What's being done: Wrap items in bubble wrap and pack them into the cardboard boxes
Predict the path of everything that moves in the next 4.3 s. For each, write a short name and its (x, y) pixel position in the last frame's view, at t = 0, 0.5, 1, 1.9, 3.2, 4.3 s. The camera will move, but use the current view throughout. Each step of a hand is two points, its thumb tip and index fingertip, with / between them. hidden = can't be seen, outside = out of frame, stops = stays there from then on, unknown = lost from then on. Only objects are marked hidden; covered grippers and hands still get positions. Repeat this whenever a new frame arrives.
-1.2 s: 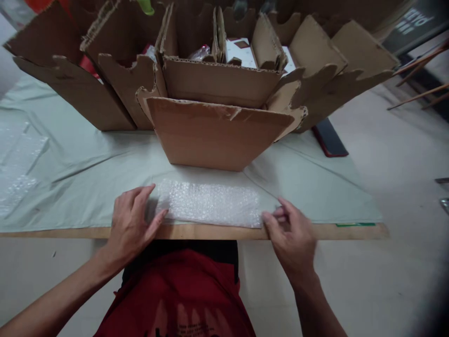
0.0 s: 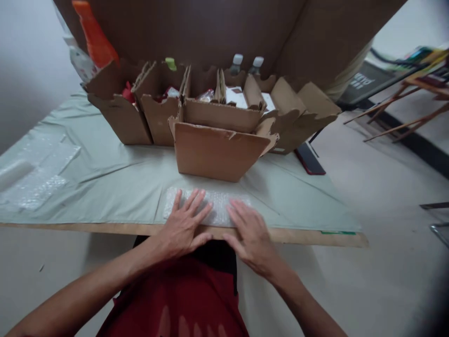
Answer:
long bubble wrap sheet: (213, 207) (215, 207) (223, 213) (221, 205) (260, 173) (233, 113)
left hand: (212, 233)/(212, 203) (184, 225)/(187, 205) (183, 208)/(192, 205) (200, 218)/(206, 201) (173, 182)/(184, 183) (207, 104)/(202, 107)
right hand: (226, 229)/(224, 204) (244, 231)/(238, 212) (257, 210)/(250, 207) (249, 211)/(247, 197) (293, 209)/(286, 203) (260, 118)/(252, 126)

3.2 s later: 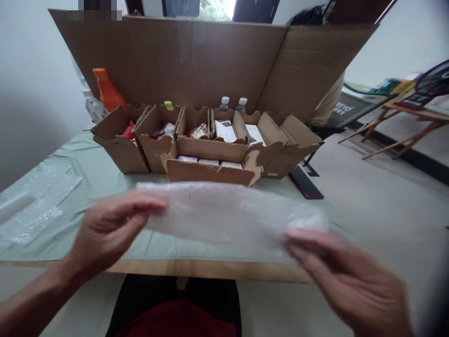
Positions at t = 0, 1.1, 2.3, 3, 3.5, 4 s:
long bubble wrap sheet: (226, 219) (212, 152) (166, 182) stops
cardboard box of white and purple cartons: (210, 165) (210, 165) (170, 204) (181, 181) (86, 211) (39, 215)
left hand: (156, 219)/(168, 220) (193, 142)/(187, 145) (141, 210)/(135, 196) (137, 205)/(113, 174) (79, 253)/(2, 246) (36, 234)/outside
right hand: (278, 247)/(270, 240) (242, 152)/(235, 159) (205, 218)/(215, 184) (206, 194)/(211, 175) (104, 165)/(109, 163) (79, 176)/(96, 152)

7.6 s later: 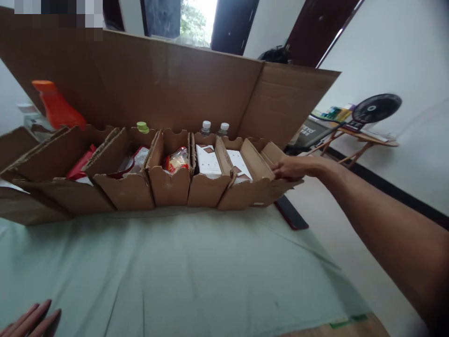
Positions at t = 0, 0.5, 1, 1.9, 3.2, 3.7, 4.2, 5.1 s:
small curled bubble wrap piece: hidden hidden (217, 219) (169, 278) (156, 269) (140, 246) (137, 244) (138, 238)
right hand: (264, 159)/(271, 163) (257, 178)/(260, 176) (252, 229)/(244, 232) (241, 180)/(243, 183) (199, 243)/(202, 242) (204, 174)/(205, 179) (200, 174)/(203, 178) (174, 168)/(167, 172)

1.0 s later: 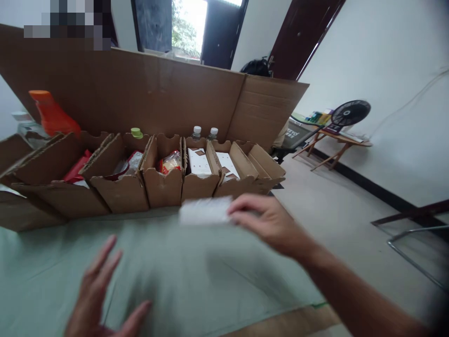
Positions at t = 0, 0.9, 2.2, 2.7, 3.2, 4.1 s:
small curled bubble wrap piece: (206, 212) (164, 275) (151, 268) (135, 246) (133, 245) (133, 239)
left hand: (132, 291)/(113, 252) (165, 280)/(168, 255) (136, 249)/(137, 233) (169, 276)/(177, 252) (170, 279)/(171, 262) (160, 263)/(162, 245)
right hand: (235, 217)/(229, 220) (229, 178)/(231, 181) (192, 236)/(195, 236) (195, 175)/(196, 179) (192, 174)/(195, 178) (167, 169)/(160, 174)

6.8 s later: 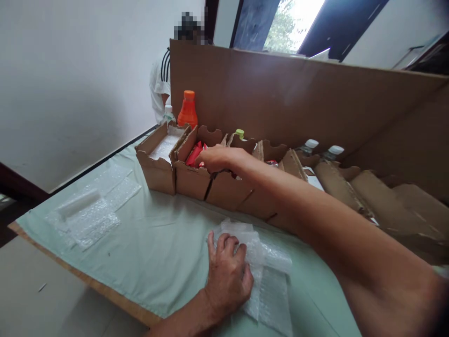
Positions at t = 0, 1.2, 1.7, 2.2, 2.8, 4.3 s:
long bubble wrap sheet: (166, 147) (166, 147) (181, 169) (203, 202) (237, 255) (101, 193)
bubble wrap piece with rolled edge: (270, 284) (274, 274) (274, 274) (274, 274) hidden hidden
left hand: (244, 264)/(248, 251) (173, 192)/(179, 183) unknown
right hand: (209, 167)/(200, 169) (242, 263)/(238, 241) (243, 262)/(240, 242) (237, 265)/(234, 241) (265, 272)/(257, 244) (137, 211)/(129, 200)

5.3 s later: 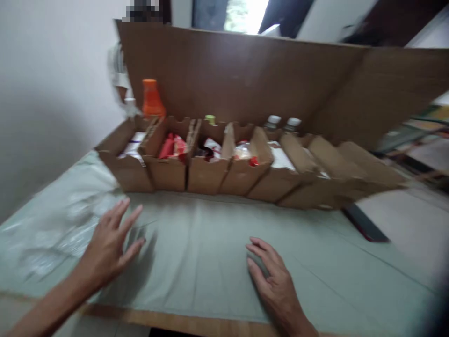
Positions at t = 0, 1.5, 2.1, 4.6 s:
cardboard box with red snack packet: (368, 176) (402, 267) (322, 230) (292, 203)
left hand: (140, 231)/(143, 204) (266, 291)/(273, 262) (298, 270)/(286, 240) (101, 166)/(109, 166)
right hand: (253, 259)/(247, 248) (382, 226)/(361, 233) (389, 270)/(382, 244) unknown

